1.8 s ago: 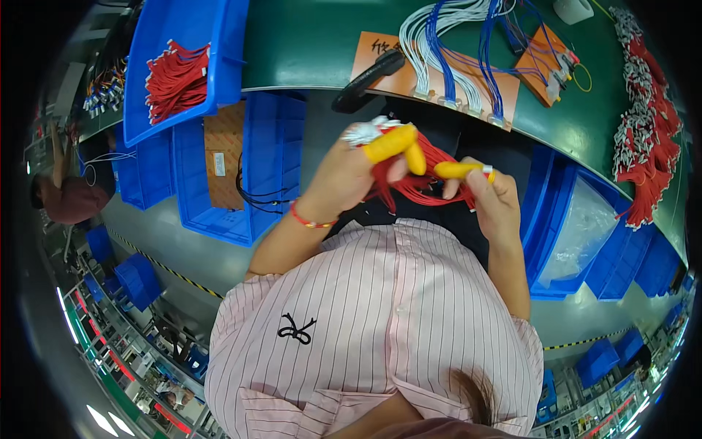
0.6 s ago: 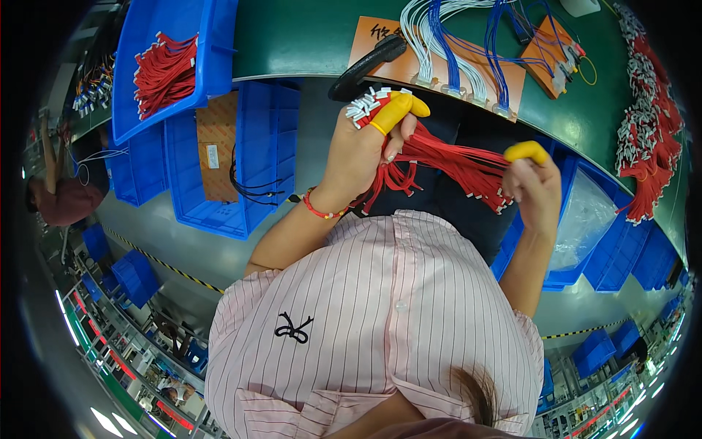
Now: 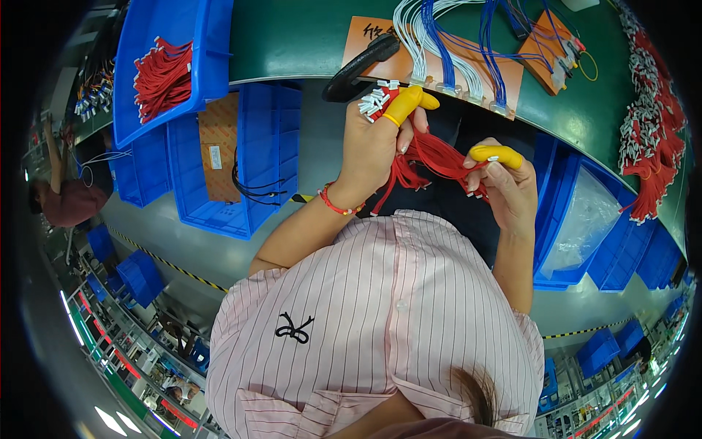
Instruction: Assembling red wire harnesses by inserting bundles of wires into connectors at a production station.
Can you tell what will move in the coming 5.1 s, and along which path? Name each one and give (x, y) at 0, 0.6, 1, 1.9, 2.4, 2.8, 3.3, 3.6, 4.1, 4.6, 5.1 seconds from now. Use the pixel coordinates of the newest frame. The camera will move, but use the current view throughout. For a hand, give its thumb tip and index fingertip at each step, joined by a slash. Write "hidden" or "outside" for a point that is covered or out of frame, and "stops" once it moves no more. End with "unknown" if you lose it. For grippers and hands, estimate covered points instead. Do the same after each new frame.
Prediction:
bundle of red wires with white connectors: (391, 137) (393, 136) (366, 154) (380, 159) (380, 159) (384, 161) (384, 161) (385, 161) (382, 160) (388, 141) (387, 152)
red wire harness with white connectors: (441, 165) (433, 174) (437, 169) (435, 176) (435, 177) (437, 177) (438, 173) (437, 170) (438, 172) (444, 170) (441, 189)
left hand: (411, 93)/(427, 105) (410, 91)/(426, 98) (383, 112)/(405, 111) (398, 118)/(421, 130) (401, 120)/(423, 132) (404, 122)/(425, 133) (405, 125)/(426, 134) (406, 126)/(426, 135) (399, 120)/(422, 127) (406, 94)/(430, 104) (409, 111)/(432, 133)
right hand: (490, 167)/(475, 154) (485, 144)/(465, 134) (500, 124)/(482, 116) (512, 149)/(487, 127) (503, 144)/(482, 126) (506, 135)/(483, 116) (498, 134)/(487, 122) (504, 126)/(492, 120) (507, 122)/(494, 116) (497, 139)/(475, 132) (496, 141)/(468, 147)

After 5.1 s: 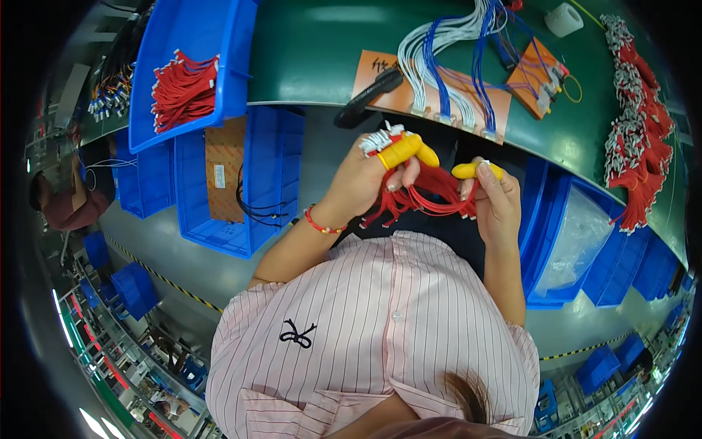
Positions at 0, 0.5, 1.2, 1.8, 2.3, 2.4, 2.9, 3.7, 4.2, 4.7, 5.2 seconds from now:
bundle of red wires with white connectors: (388, 176) (390, 177) (393, 162) (396, 160) (395, 156) (394, 158) (400, 163) (273, 233) (73, 130) hidden hidden
red wire harness with white connectors: (437, 209) (439, 200) (443, 193) (441, 192) (438, 191) (437, 188) (442, 189) hidden hidden hidden hidden
left hand: (409, 138)/(429, 158) (400, 141)/(424, 157) (399, 122)/(417, 144) (405, 121)/(426, 136) (407, 117)/(425, 136) (407, 117)/(427, 134) (416, 118)/(427, 134) (159, 212)/(195, 239) (107, 70)/(97, 65) (154, 257)/(164, 216) outside/(276, 424)
right hand: (486, 164)/(461, 170) (492, 148)/(467, 145) (496, 143)/(467, 143) (490, 145)/(462, 148) (484, 151)/(459, 152) (483, 156)/(458, 156) (486, 137)/(453, 143) (437, 185)/(442, 148) (436, 193)/(446, 157) (438, 199)/(452, 164) (438, 177)/(447, 166)

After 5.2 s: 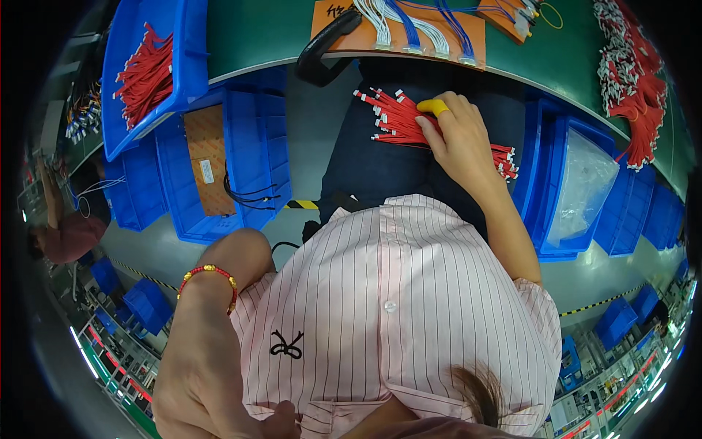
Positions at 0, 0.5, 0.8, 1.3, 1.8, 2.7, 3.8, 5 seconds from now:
red wire harness with white connectors: hidden hidden (427, 108) (449, 109) (421, 121) (422, 132) (428, 126) hidden
left hand: outside/(260, 419) (242, 316)/(291, 284) (375, 100)/(384, 88) (381, 71)/(397, 78) (375, 67)/(390, 70) (359, 72)/(382, 73) (380, 61)/(405, 77) (377, 69)/(400, 77)
right hand: (422, 123)/(431, 110) (417, 111)/(424, 105) (424, 113)/(429, 108) (511, 126)/(504, 112) (462, 98)/(453, 92) (474, 81)/(463, 79) (419, 108)/(427, 101) (503, 123)/(494, 108)

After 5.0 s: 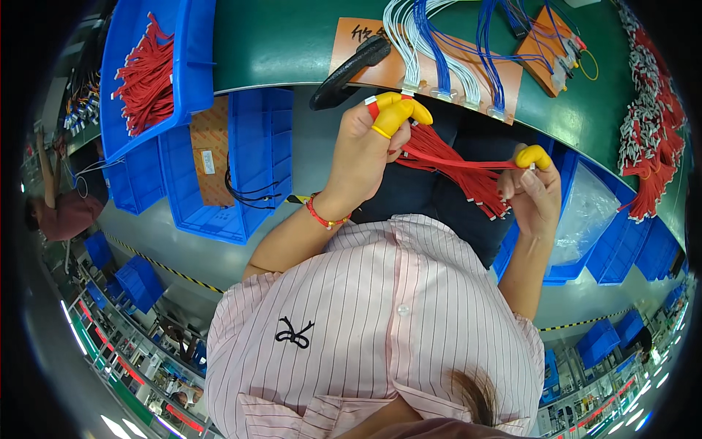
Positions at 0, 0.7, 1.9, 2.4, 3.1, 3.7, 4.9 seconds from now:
small bunch of red wire harnesses: (381, 130) (380, 117) (392, 125) (400, 214) (383, 129) (386, 122) (392, 123)
red wire harness with white connectors: (461, 164) (440, 170) (444, 174) (417, 241) hidden hidden hidden
red wire harness with white connectors: hidden hidden hidden hidden (453, 154) (445, 173) (440, 178)
left hand: (401, 103)/(423, 112) (395, 95)/(422, 102) (404, 95)/(427, 116) (411, 176)/(418, 202) (400, 102)/(424, 116) (400, 99)/(422, 102) (407, 91)/(436, 111)
right hand: (519, 174)/(513, 157) (501, 131)/(491, 121) (429, 138)/(434, 130) (425, 135)/(431, 127) (505, 167)/(502, 154) (498, 133)/(483, 124) (453, 140)/(449, 133)

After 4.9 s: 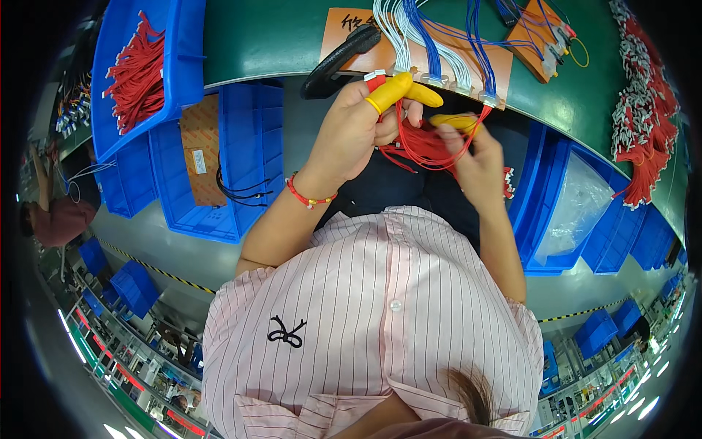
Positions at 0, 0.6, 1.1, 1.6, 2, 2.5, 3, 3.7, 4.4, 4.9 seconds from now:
small bunch of red wire harnesses: (383, 112) (382, 131) (382, 117) (380, 115) (385, 120) (400, 177) (431, 236) (370, 120) (365, 115) (356, 149)
red wire harness with white connectors: (433, 167) (437, 166) (432, 153) (431, 161) (434, 163) (446, 173) (449, 283) hidden hidden hidden
red wire harness with white connectors: hidden hidden hidden hidden hidden (453, 132) (455, 138) (447, 136) (431, 162) (428, 171)
left hand: (397, 80)/(426, 99) (390, 99)/(421, 122) (393, 87)/(415, 110) (388, 84)/(418, 102) (393, 82)/(424, 106) (408, 141)/(422, 164) (438, 184)/(446, 207) (392, 95)/(411, 103) (383, 87)/(407, 88) (362, 109)/(403, 115)
right hand: (445, 129)/(440, 122) (423, 127)/(427, 123) (423, 128)/(426, 124) (429, 126)/(428, 120) (431, 133)/(428, 126) (443, 130)/(438, 121) (453, 135)/(442, 131) (500, 148)/(490, 134) (489, 119)/(468, 113) (493, 116)/(467, 115)

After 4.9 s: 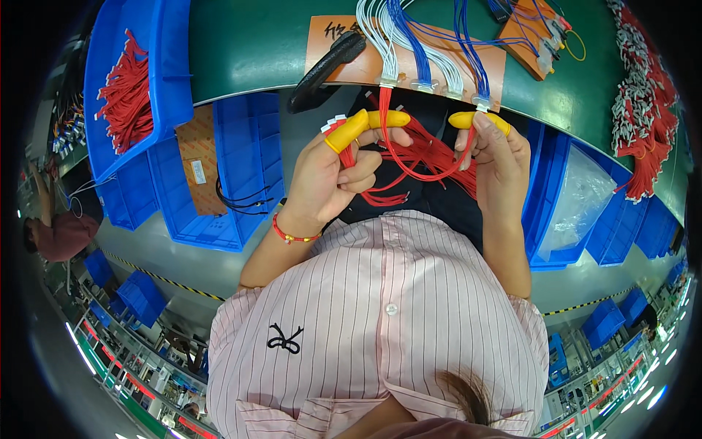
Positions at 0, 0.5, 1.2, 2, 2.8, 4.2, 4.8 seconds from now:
small bunch of red wire harnesses: (349, 159) (367, 130) (344, 178) (357, 145) (355, 126) (365, 126) (327, 159)
red wire harness with white connectors: (423, 178) (428, 177) (415, 214) hidden hidden hidden hidden
red wire harness with white connectors: hidden hidden hidden (426, 162) (419, 173) (432, 177) (408, 202)
left hand: (353, 117)/(396, 121) (381, 90)/(414, 109) (343, 132)/(342, 195) (376, 113)/(401, 111) (383, 98)/(397, 100) (380, 87)/(410, 104) (321, 117)/(345, 155)
right hand: (489, 118)/(462, 118) (492, 116)/(465, 112) (473, 151)/(447, 162) (436, 153)/(427, 155) (479, 125)/(455, 120) (489, 125)/(462, 118) (447, 165)/(433, 160)

